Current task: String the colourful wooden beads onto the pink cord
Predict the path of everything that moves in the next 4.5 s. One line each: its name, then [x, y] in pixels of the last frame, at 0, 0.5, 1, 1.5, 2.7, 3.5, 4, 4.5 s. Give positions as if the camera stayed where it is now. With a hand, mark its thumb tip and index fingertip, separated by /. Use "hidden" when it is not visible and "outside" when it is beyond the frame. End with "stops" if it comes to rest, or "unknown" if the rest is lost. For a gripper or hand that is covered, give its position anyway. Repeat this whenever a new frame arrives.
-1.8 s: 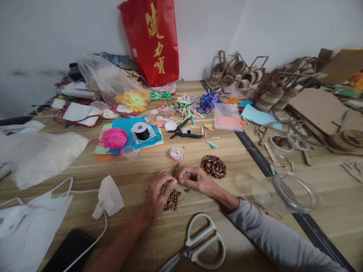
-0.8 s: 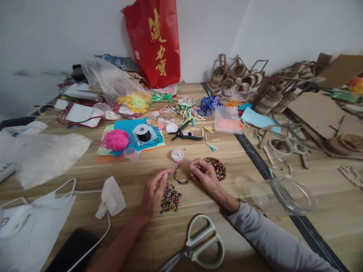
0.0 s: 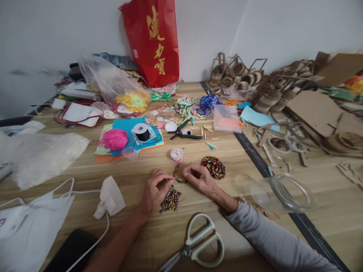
left hand: [174, 179]/[175, 181] [183, 195]/[182, 195] [179, 190]/[181, 193] [175, 184]/[175, 183] [175, 184]/[175, 182] [176, 186]/[177, 184] [177, 186]/[177, 186] [176, 184]/[176, 187]
right hand: [184, 173]/[185, 178] [180, 181]/[182, 184] [180, 181]/[182, 185] [181, 182]/[182, 186] [180, 183]/[181, 187] [179, 184]/[180, 188] [178, 185]/[180, 189] [177, 188]/[179, 188]

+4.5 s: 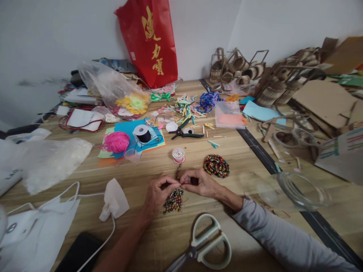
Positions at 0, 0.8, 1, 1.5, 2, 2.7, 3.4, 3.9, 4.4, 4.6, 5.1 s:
left hand: [179, 184]/[178, 188] [179, 183]/[178, 186] [178, 182]/[178, 186] [171, 180]/[172, 183] [170, 183]/[172, 185] [174, 184]/[175, 184] [175, 185]/[175, 182] stops
right hand: [180, 188]/[182, 188] [180, 187]/[181, 187] [180, 184]/[181, 185] [182, 179]/[183, 181] [182, 179]/[183, 181] [181, 179]/[182, 182] [180, 182]/[181, 185] stops

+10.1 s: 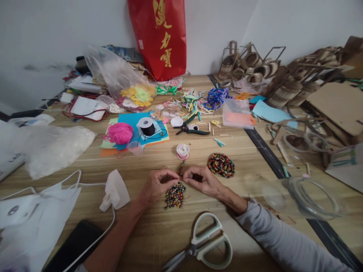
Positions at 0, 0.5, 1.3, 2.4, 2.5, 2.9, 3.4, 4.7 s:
left hand: [178, 182]/[179, 180] [179, 182]/[180, 181] [181, 183]/[181, 182] [181, 181]/[180, 184] [180, 181]/[179, 183] [179, 179]/[175, 178] [179, 179]/[176, 178] [175, 173]/[180, 174]

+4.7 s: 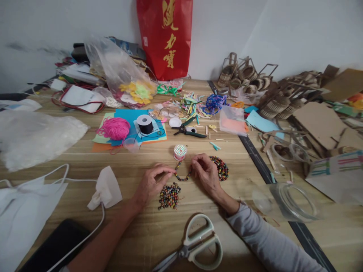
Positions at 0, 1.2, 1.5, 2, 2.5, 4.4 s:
left hand: [172, 173]/[177, 174] [182, 162]/[181, 160] [180, 161]/[181, 163] [183, 163]/[184, 165] [185, 167]/[183, 168] unknown

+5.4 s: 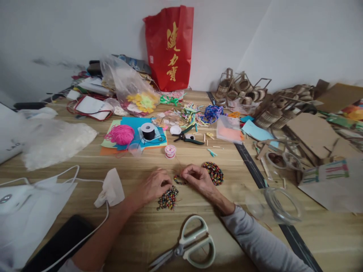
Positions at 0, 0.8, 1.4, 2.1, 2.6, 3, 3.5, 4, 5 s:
left hand: [170, 184]/[171, 188] [175, 175]/[180, 177] [165, 189]/[175, 176] [173, 174]/[173, 178] [180, 185]/[182, 190] [183, 183]/[185, 184] [180, 177]/[183, 169] [177, 177]/[181, 171] [172, 175]/[171, 174]
right hand: [183, 175]/[183, 178] [185, 169]/[186, 171] [186, 169]/[187, 172] [186, 168]/[187, 171] [187, 166]/[188, 169] [185, 169]/[186, 171] [184, 166]/[186, 169] [185, 167]/[185, 170] [187, 167]/[186, 169]

